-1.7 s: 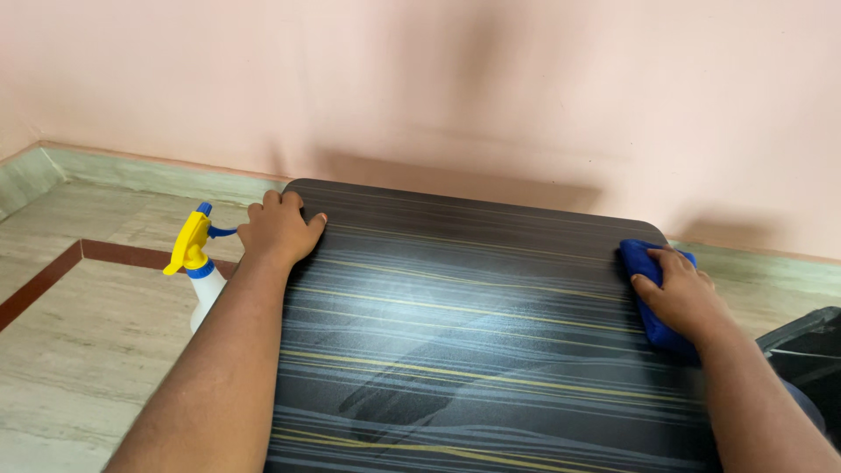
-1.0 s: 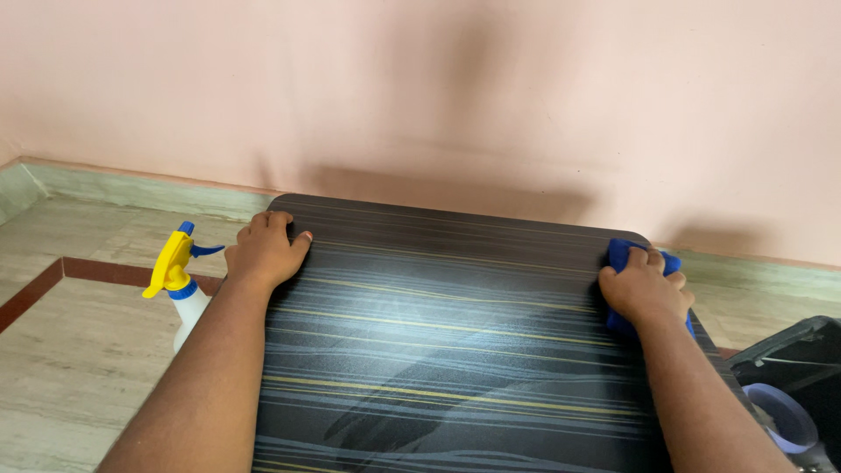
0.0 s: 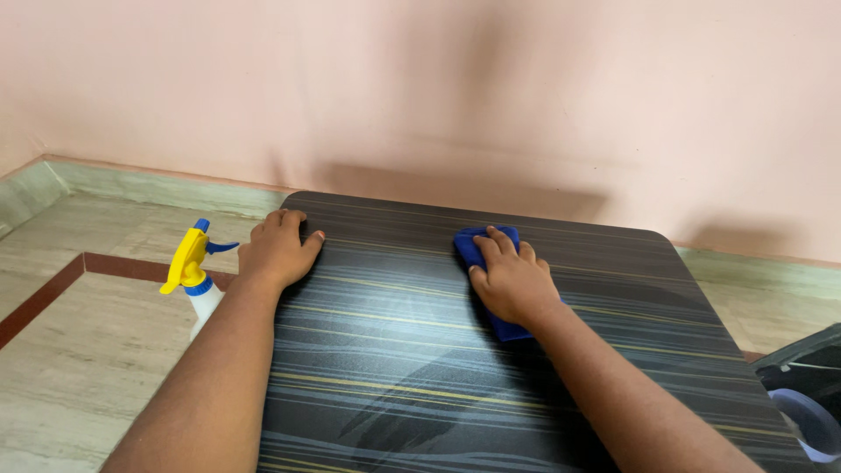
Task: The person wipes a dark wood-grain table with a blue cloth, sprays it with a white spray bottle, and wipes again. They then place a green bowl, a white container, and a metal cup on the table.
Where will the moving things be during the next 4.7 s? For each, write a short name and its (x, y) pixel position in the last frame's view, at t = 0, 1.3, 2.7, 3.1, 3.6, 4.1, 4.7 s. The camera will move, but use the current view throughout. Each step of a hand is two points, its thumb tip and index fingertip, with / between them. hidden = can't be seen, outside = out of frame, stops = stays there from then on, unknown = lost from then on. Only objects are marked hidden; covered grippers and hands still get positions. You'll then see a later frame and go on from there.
blue cloth: (497, 280) (652, 260) (476, 272) (560, 360) (558, 337) (546, 320) (530, 302)
right hand: (474, 270)/(481, 236) (621, 245)/(636, 222) (503, 292)/(452, 278) (580, 331)/(550, 335) (514, 346)/(551, 309) (617, 338)/(584, 339) (487, 292)/(476, 261)

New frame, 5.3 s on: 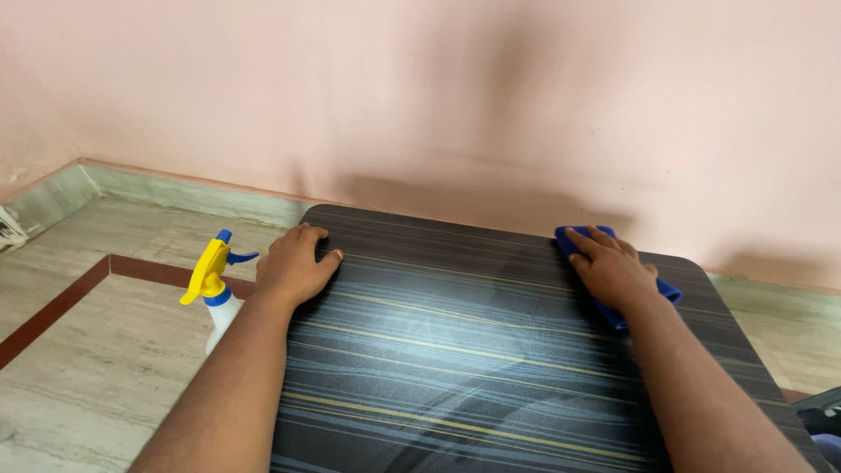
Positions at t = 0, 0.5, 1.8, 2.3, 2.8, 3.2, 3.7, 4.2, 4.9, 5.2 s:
blue cloth: (611, 275) (712, 300) (468, 273) (420, 293) (564, 264) (515, 260) (395, 257) (369, 298) (499, 253) (442, 244)
left hand: (339, 255)/(321, 232) (340, 253)/(321, 231) (341, 254)/(321, 231) (337, 249)/(321, 230) (319, 231)/(311, 225) (309, 216)/(307, 221) (293, 206)/(296, 213) (283, 215)/(291, 215) (278, 204)/(283, 214) (274, 195)/(277, 209)
right hand: (570, 256)/(571, 229) (678, 271)/(688, 242) (417, 267)/(420, 234) (391, 304)/(378, 264) (530, 249)/(536, 223) (477, 242)/(487, 217) (355, 257)/(356, 225) (344, 319)/(318, 285) (467, 238)/(475, 214) (407, 232)/(416, 204)

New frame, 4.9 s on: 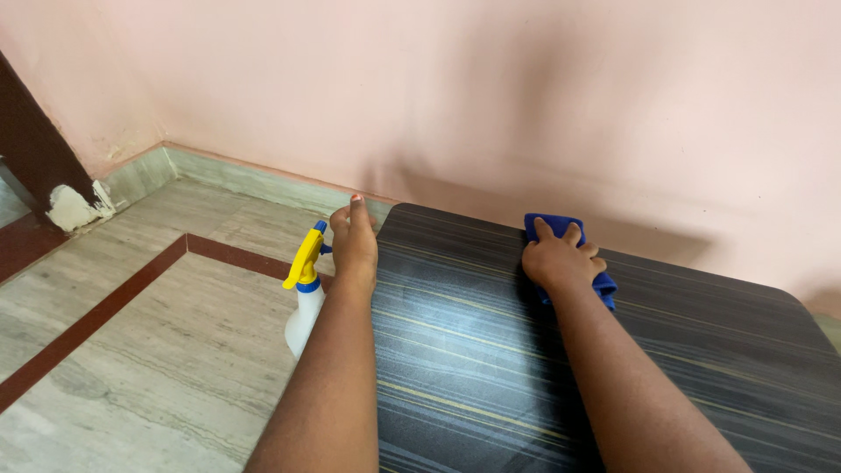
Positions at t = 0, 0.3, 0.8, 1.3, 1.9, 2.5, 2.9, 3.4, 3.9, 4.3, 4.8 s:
blue cloth: (568, 260) (509, 247) (436, 241) (411, 315) (473, 306) (495, 291) (369, 324) (362, 450) (508, 326) (576, 303) (500, 384)
left hand: (357, 199)/(356, 209) (356, 191)/(352, 204) (340, 194)/(353, 201) (314, 172)/(334, 173) (297, 226)/(310, 222) (325, 280)/(329, 292) (299, 243)/(307, 251) (357, 199)/(356, 199) (420, 260)/(395, 233) (427, 281)/(397, 234) (427, 275)/(393, 234)
right hand: (535, 242)/(542, 219) (475, 233)/(484, 206) (397, 246)/(390, 214) (365, 349)/(348, 307) (434, 317)/(424, 279) (455, 283)/(453, 251) (322, 339)/(307, 303) outside/(274, 458) (472, 337)/(459, 297) (535, 298)/(532, 263) (458, 404)/(443, 353)

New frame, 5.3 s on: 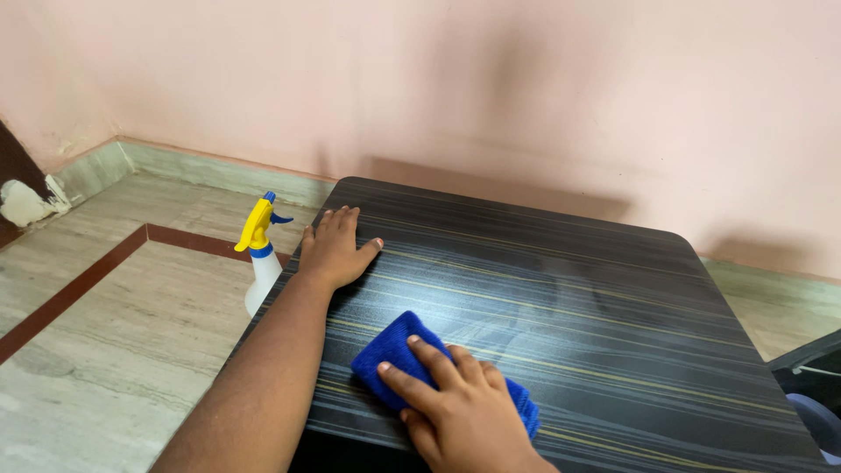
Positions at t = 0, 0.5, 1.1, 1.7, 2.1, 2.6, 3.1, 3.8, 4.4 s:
blue cloth: (440, 381) (584, 321) (608, 356) (598, 407) (766, 414) (622, 376) (455, 429) outside outside
left hand: (379, 243)/(352, 207) (380, 241)/(355, 213) (378, 243)/(356, 216) (379, 245)/(355, 216) (380, 244)/(356, 215) (385, 234)/(376, 209) (465, 249)/(459, 216) (570, 323)/(562, 278) (587, 331)/(576, 284)
right hand: (408, 418)/(380, 365) (547, 324)/(541, 284) (563, 359)/(554, 310) (551, 420)/(536, 363) (706, 392)/(705, 346) (563, 356)/(569, 313) (413, 437)/(393, 375) outside outside

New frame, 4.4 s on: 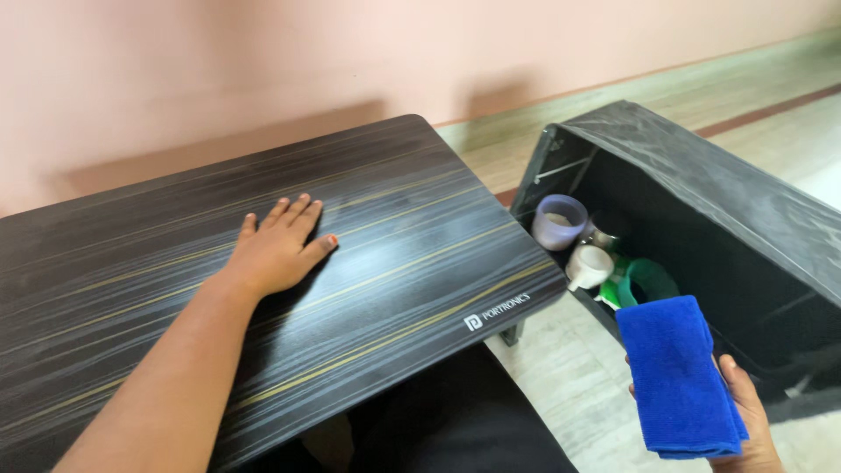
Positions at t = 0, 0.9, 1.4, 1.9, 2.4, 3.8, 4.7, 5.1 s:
blue cloth: (679, 377) (684, 462) (654, 453) (649, 451) (635, 417) stops
right hand: (727, 355)/(659, 342) (674, 446)/(696, 410) (618, 442)/(639, 404) (604, 426)/(644, 404) (613, 392)/(646, 366) (669, 328)/(675, 324) (644, 327)/(660, 312) (651, 325)/(659, 318)

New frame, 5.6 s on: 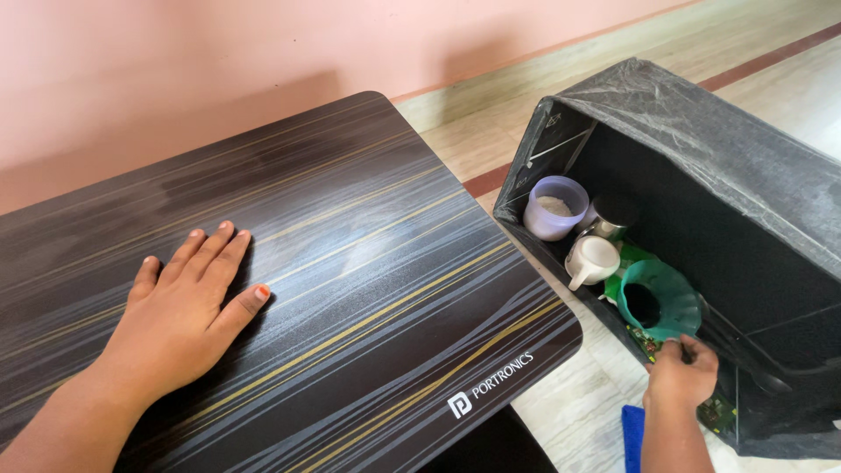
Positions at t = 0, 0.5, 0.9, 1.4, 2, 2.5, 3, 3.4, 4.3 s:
green plastic bowl: (658, 300) (659, 300) (664, 301) (645, 271) (598, 189) (416, 141) (158, 103) (61, 208) outside
left hand: (261, 292)/(243, 234) (262, 291)/(242, 231) (261, 289)/(241, 232) (255, 299)/(243, 245) (194, 323)/(205, 274) (88, 294)/(96, 272) (27, 266)/(55, 246) outside outside
right hand: (668, 338)/(682, 334) (664, 341)/(666, 340) (675, 337)/(670, 334) (687, 307)/(688, 308) (660, 227)/(652, 225) (494, 160)/(490, 164) (260, 105)/(272, 113) (155, 182)/(162, 185) (93, 272)/(95, 246)

